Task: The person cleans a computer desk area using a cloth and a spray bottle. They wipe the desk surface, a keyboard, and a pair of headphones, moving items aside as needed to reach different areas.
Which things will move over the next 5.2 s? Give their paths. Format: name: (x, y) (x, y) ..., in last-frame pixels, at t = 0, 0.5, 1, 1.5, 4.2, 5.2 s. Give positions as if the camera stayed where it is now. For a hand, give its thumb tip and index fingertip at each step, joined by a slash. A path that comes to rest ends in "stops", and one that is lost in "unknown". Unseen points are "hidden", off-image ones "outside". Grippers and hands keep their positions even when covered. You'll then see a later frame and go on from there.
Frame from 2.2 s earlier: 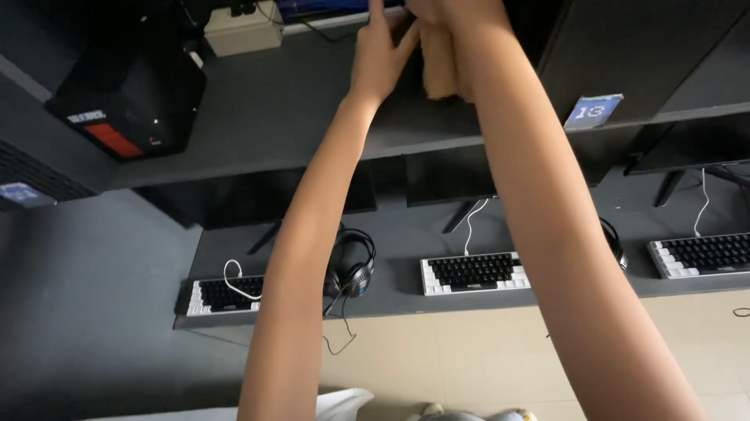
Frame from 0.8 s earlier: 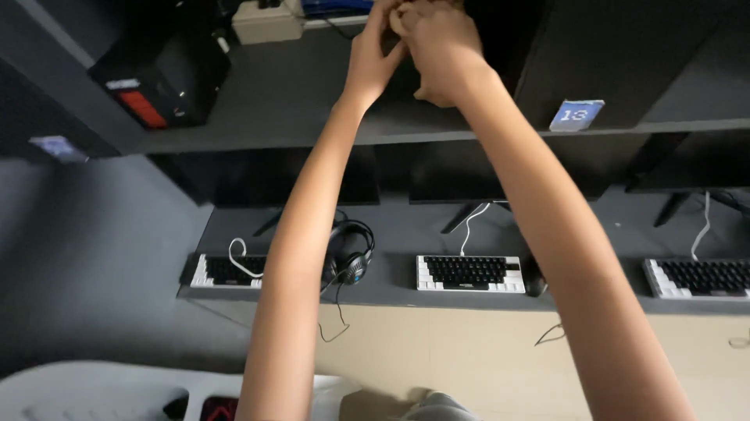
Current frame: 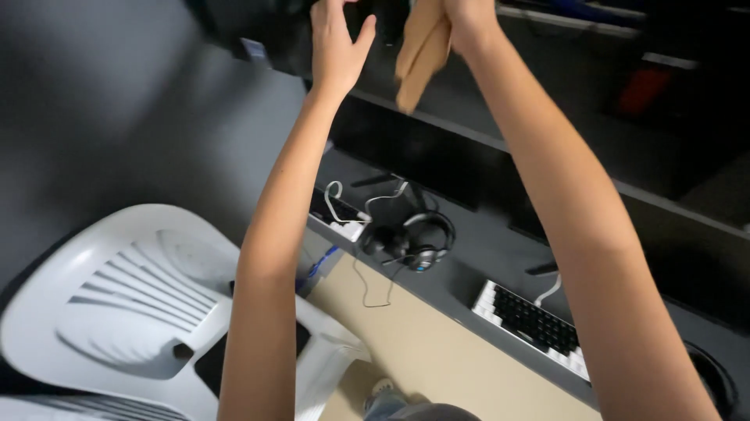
tan cleaning cloth: (422, 53) (381, 52) (393, 36) (384, 50) hidden outside
left hand: (373, 19)/outside (354, 40)/(328, 0) (350, 30)/(320, 1) (351, 35)/(318, 5) outside outside

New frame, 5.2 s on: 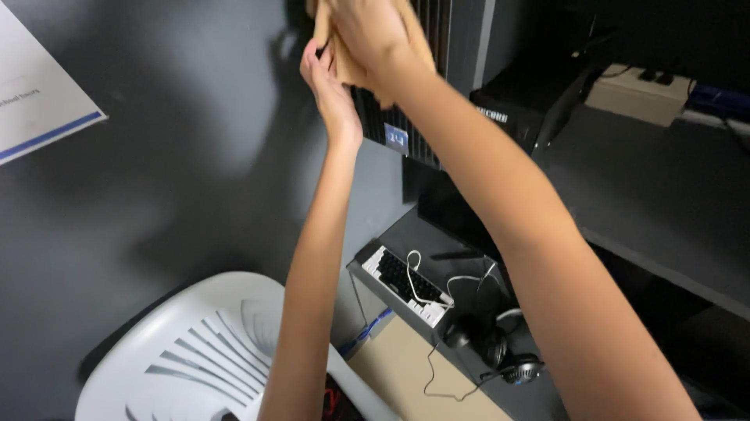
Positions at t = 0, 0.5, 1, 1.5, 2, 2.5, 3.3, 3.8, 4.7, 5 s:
tan cleaning cloth: (369, 53) (366, 112) (415, 83) (393, 123) (406, 223) (467, 357) outside outside outside outside
left hand: (309, 62)/(314, 41) (335, 129)/(332, 115) (386, 108)/(379, 81) (373, 140)/(378, 117) (386, 214)/(395, 198) (455, 333)/(449, 327) outside outside outside outside
right hand: (381, 90)/(314, 21) (368, 145)/(340, 110) (413, 110)/(417, 79) (402, 134)/(403, 90) (421, 219)/(418, 204) (494, 321)/(469, 316) outside outside outside outside

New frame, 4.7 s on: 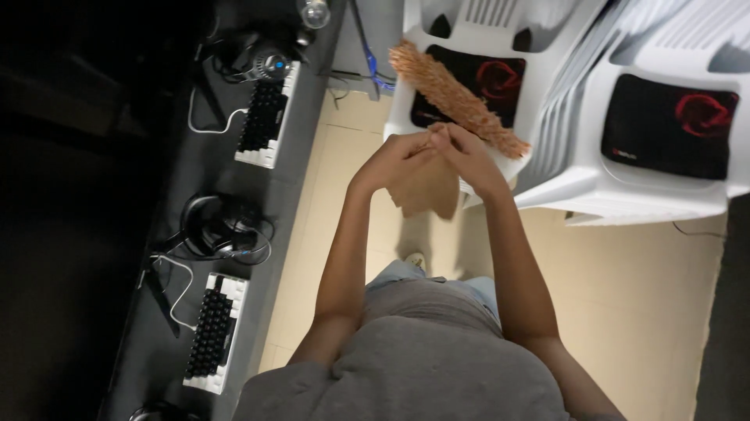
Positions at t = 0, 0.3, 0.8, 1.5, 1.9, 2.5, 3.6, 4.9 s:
tan cleaning cloth: (425, 184) (385, 167) (354, 123) (313, 50) (314, 42) (311, 53) (272, 153) (237, 215)
clear spray bottle with black trigger: (313, 13) (313, 13) (313, 13) (313, 13) outside (345, 19) (324, 181) (351, 232)
left hand: (434, 151)/(440, 137) (388, 146)/(379, 141) (330, 109)/(326, 104) (309, 42)/(297, 33) (311, 41)/(304, 35) (310, 45)/(305, 39) (254, 144)/(258, 139) (207, 198)/(228, 201)
right hand: (435, 138)/(438, 142) (398, 132)/(409, 133) (353, 103)/(357, 98) (322, 27)/(325, 2) (299, 12)/outside (345, 24)/(334, 2) (326, 183)/(314, 180) (347, 225)/(337, 220)

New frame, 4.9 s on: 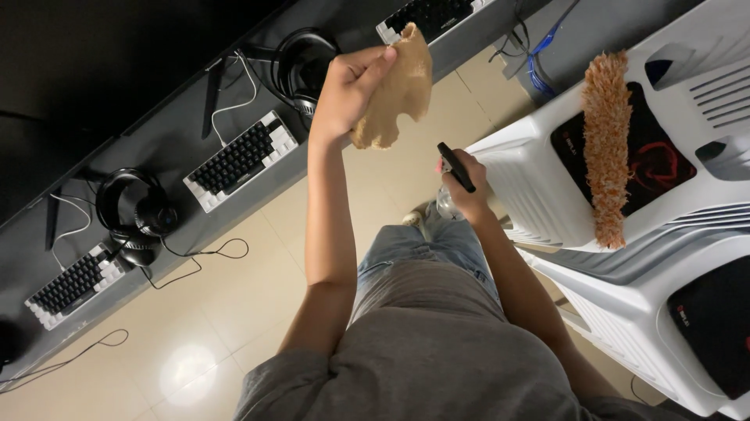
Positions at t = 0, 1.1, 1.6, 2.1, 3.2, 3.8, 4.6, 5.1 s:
tan cleaning cloth: (396, 91) (425, 96) (441, 125) (449, 92) (445, 90) (465, 101) (481, 48) (481, 28)
clear spray bottle with black trigger: (452, 185) (461, 175) (485, 147) (466, 178) (482, 175) (488, 170) (482, 159) (487, 151)
left hand: (391, 54)/(399, 71) (429, 61)/(431, 58) (439, 117)/(442, 88) (436, 90)/(451, 77) (431, 113)/(463, 53) (453, 82)/(496, 56) (471, 28)/outside outside
right hand: (447, 174)/(443, 162) (457, 165)/(452, 151) (478, 136)/(470, 114) (459, 174)/(446, 147) (475, 167)/(471, 152) (483, 159)/(481, 145) (479, 149)/(476, 135) (479, 134)/(480, 129)

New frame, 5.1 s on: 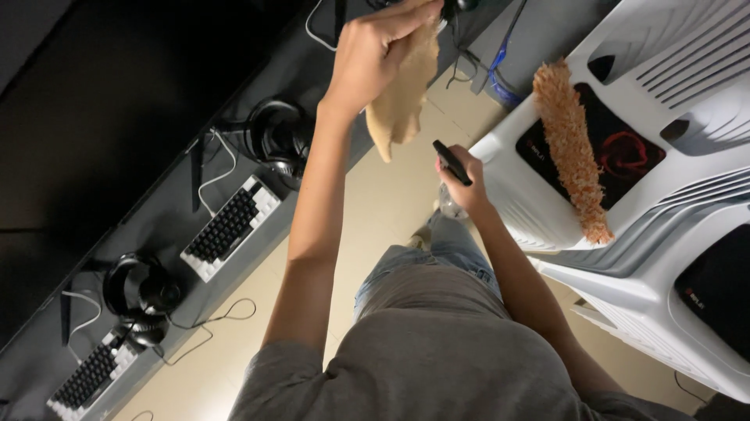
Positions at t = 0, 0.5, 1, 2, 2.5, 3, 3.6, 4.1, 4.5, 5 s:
tan cleaning cloth: (404, 88) (441, 5) outside (499, 5) (512, 13) (499, 22) (459, 44) (460, 65) (445, 71) (456, 96)
clear spray bottle with black trigger: (451, 181) (463, 135) (487, 112) outside outside outside stops
left hand: (408, 35)/outside outside outside outside outside outside (443, 10)/outside (420, 59)/(427, 57) (420, 71)/(435, 86) (435, 73)/(447, 90)
right hand: (441, 167)/(439, 163) (462, 114)/(455, 97) (485, 81)/(488, 76) outside outside outside (477, 49)/(476, 50) (474, 18)/(466, 21) (451, 51)/(454, 32) (452, 64)/(457, 63)

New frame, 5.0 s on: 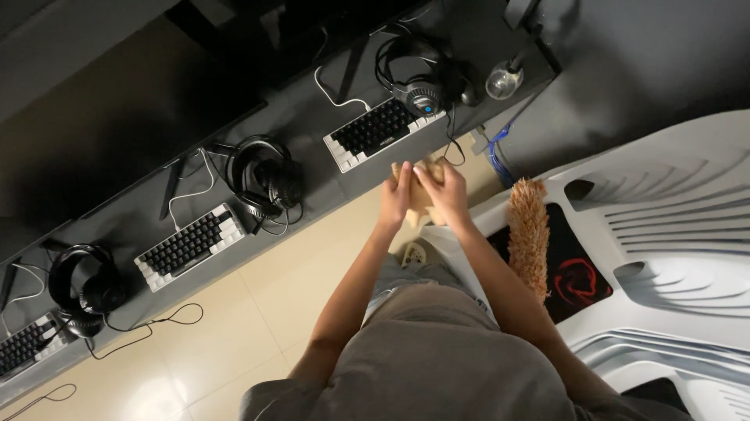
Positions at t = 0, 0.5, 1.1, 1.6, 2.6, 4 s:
tan cleaning cloth: (420, 193) (428, 199) (425, 174) (420, 182) (387, 186) (395, 136)
left hand: (406, 165)/(415, 181) (412, 165)/(422, 188) (396, 163)/(390, 148) (393, 180)/(392, 168) (361, 163)/(358, 158) (349, 116)/(348, 114)
right hand: (420, 167)/(427, 165) (444, 166)/(438, 183) (448, 166)/(455, 148) (446, 180)/(440, 164) (405, 197)/(403, 190) (406, 119)/(374, 115)

